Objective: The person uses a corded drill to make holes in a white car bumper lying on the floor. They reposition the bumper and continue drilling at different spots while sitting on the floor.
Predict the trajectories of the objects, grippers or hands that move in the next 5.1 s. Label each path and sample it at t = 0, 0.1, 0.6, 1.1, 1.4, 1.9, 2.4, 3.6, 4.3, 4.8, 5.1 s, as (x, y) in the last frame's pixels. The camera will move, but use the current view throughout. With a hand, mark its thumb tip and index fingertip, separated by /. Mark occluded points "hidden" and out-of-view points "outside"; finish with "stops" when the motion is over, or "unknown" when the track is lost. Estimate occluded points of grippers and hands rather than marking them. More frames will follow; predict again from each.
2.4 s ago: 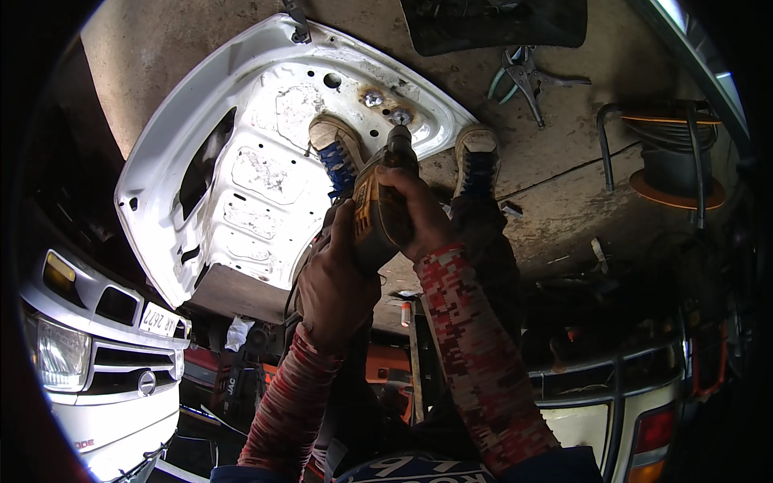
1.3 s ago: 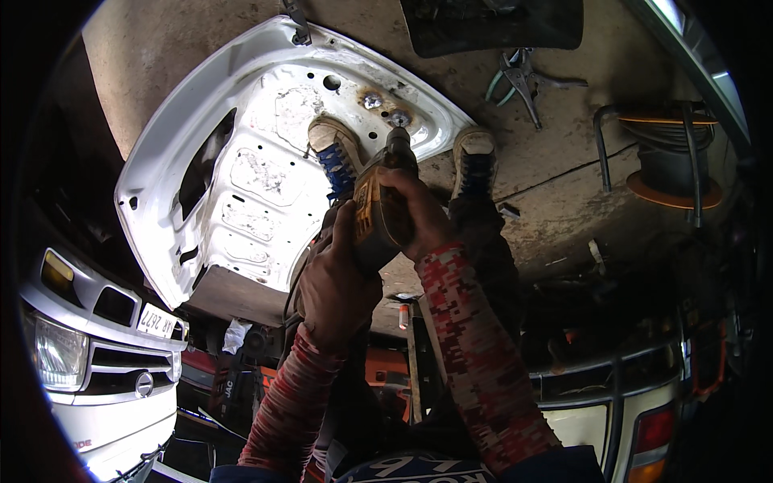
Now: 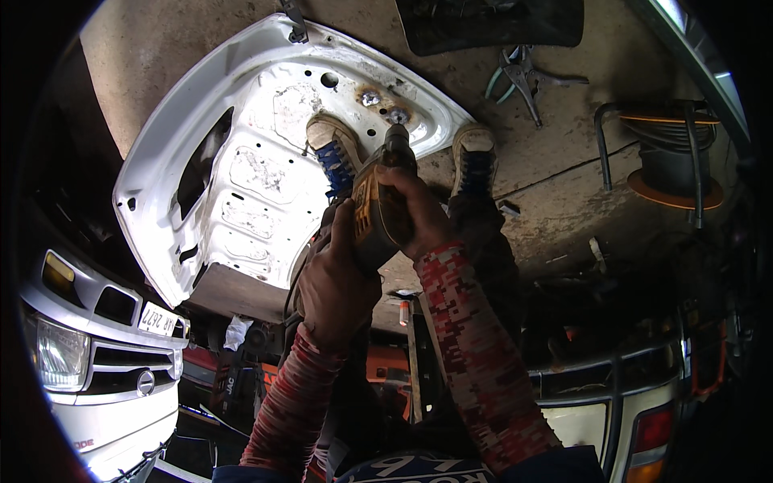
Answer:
left hand: (361, 265)/(347, 203) (361, 265)/(347, 204) (360, 265)/(347, 204) (361, 264)/(348, 204) (362, 265)/(349, 204) (379, 252)/(348, 199) (363, 264)/(350, 203) (364, 264)/(350, 203) (379, 251)/(349, 198) (362, 266)/(349, 203) (364, 268)/(349, 207)

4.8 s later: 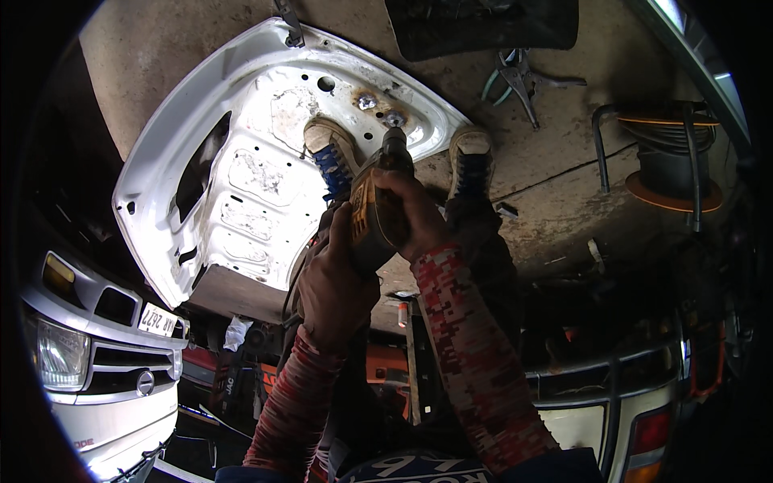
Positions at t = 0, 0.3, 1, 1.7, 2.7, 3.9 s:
yellow and black corded drill: (378, 205) (379, 206) (377, 208) (378, 211) (383, 212) (401, 206)
left hand: (358, 268)/(345, 207) (359, 271)/(345, 210) (371, 260)/(343, 206) (362, 265)/(346, 208) (363, 265)/(350, 207) (396, 273)/(366, 213)
right hand: (378, 174)/(368, 175) (381, 177)/(371, 174) (378, 177)/(368, 173) (380, 178)/(373, 176) (384, 175)/(374, 179) (407, 177)/(392, 184)

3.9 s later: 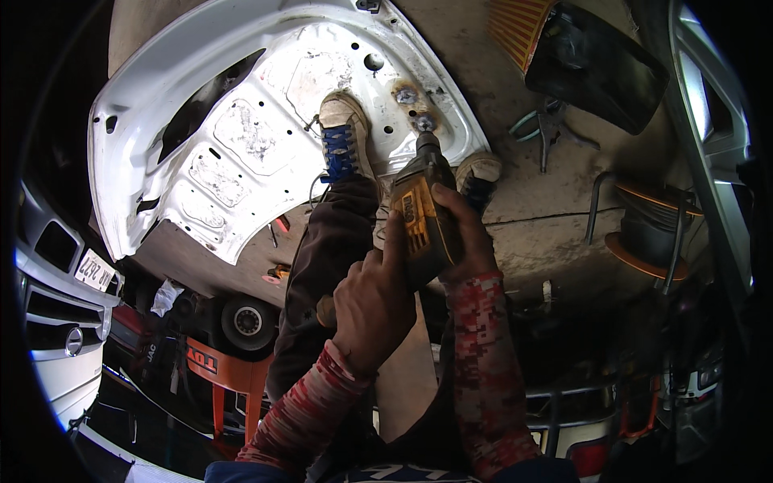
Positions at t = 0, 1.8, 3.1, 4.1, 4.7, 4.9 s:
yellow and black corded drill: (424, 213) (459, 226) (350, 444) (291, 342) (267, 353) (257, 356)
left hand: (402, 279)/(390, 210) (428, 296)/(424, 236) (358, 477)/(342, 439) (273, 359)/(300, 345) (252, 362)/(281, 349) (241, 363)/(272, 354)
right hand: (438, 185)/(414, 187) (429, 143)/(440, 151) (513, 369)/(522, 341) (508, 432)/(518, 412) (518, 403)/(519, 390) (512, 395)/(512, 380)

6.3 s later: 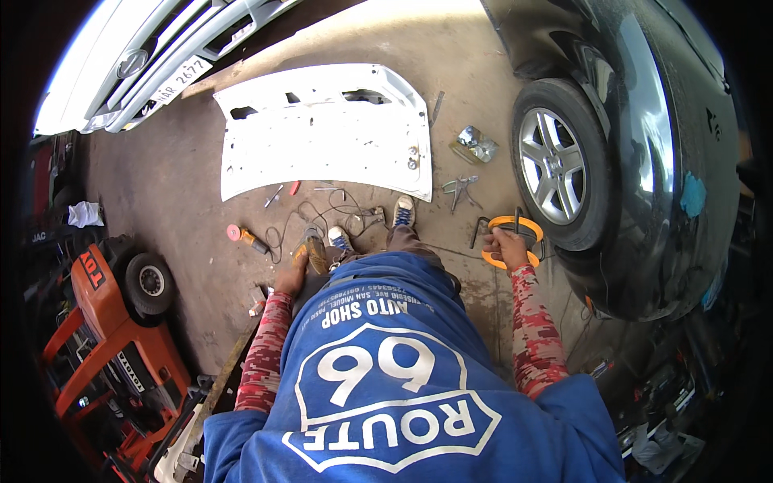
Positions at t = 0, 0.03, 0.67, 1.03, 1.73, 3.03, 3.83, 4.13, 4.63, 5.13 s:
yellow and black corded drill: (315, 251) (315, 252) (301, 257) (268, 248) (253, 282) (169, 186) (171, 183) (182, 185) (206, 179) (181, 179)
left hand: (306, 250)/(297, 266) (304, 253)/(297, 267) (281, 257)/(295, 268) (257, 253)/(267, 273) (239, 287)/(263, 298) (164, 193)/(177, 203) (171, 212)/(169, 209) (175, 211)/(173, 208) (196, 199)/(194, 197) (172, 204)/(173, 203)
right hand: (497, 229)/(491, 234) (490, 230)/(485, 236) (491, 234)/(493, 232) (451, 240)/(458, 236) (392, 187)/(406, 181) (165, 167)/(187, 171) (167, 179)/(173, 180) (183, 178)/(188, 186) (209, 173)/(213, 182) (174, 175)/(181, 176)

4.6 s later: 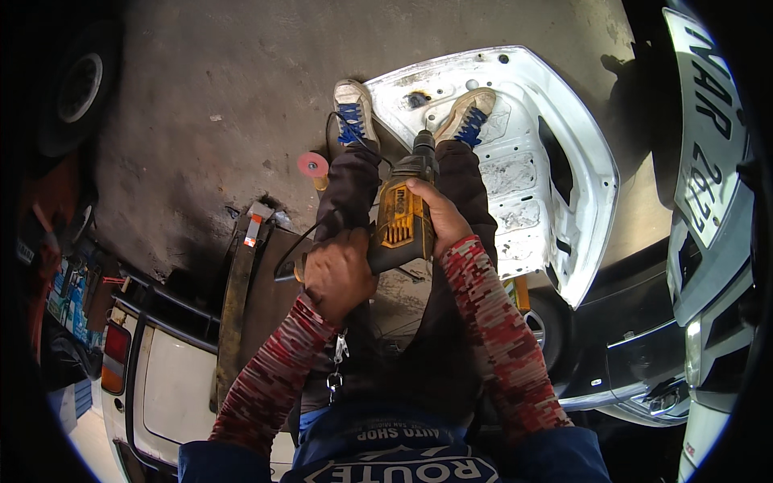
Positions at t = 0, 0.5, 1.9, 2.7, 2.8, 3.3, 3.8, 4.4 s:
yellow and black corded drill: (405, 211) (397, 263) (408, 380) (425, 420) (413, 419) (288, 404) (372, 313) (464, 136)
left hand: (364, 268)/(357, 248) (353, 344)/(331, 306) (407, 432)/(386, 363) (416, 456)/(412, 400) (407, 457)/(407, 394) (295, 471)/(259, 337) (356, 368)/(333, 264) (448, 145)/(461, 118)
right hand: (411, 180)/(393, 186) (400, 258)/(397, 237) (404, 405)/(399, 347) (335, 341)/(331, 338) (308, 337)/(303, 330) (210, 314)/(209, 301) (258, 299)/(263, 284) (408, 202)/(398, 199)

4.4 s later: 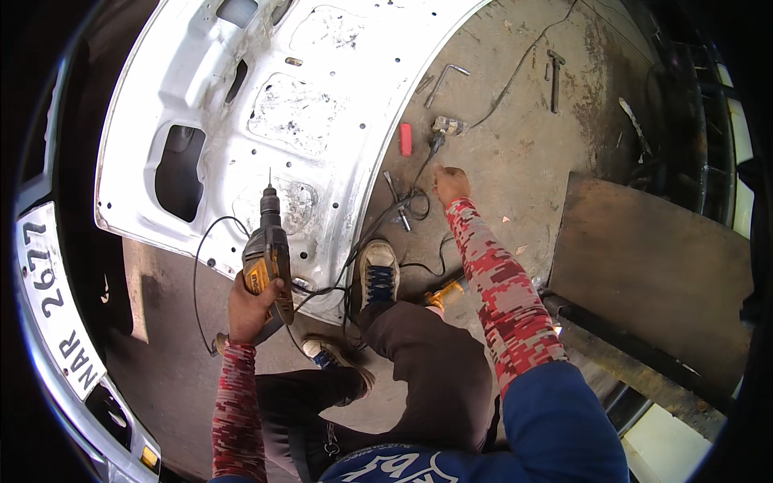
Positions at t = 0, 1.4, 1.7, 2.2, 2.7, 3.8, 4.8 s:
yellow and black corded drill: (267, 260) (239, 281) (162, 338) (197, 412) (255, 366) (238, 281) (262, 255)
black power plug: (437, 141) (436, 157) (440, 163) (440, 163) (440, 163) (440, 163) (470, 152)
worn beige extension socket: (448, 126) (435, 147) (441, 152) (441, 152) (441, 152) (441, 151) (446, 137)
left hand: (280, 280)/(261, 272) (219, 326)/(251, 286) (175, 402)/(178, 327) (211, 462)/(190, 392) (262, 418)/(249, 407) (252, 317)/(209, 279) (276, 278)/(249, 257)
right hand: (434, 163)/(443, 171) (429, 176)/(444, 150) (403, 272)/(409, 245) (211, 435)/(191, 374) (250, 341)/(232, 345) (439, 144)/(457, 145) (461, 157)/(474, 144)

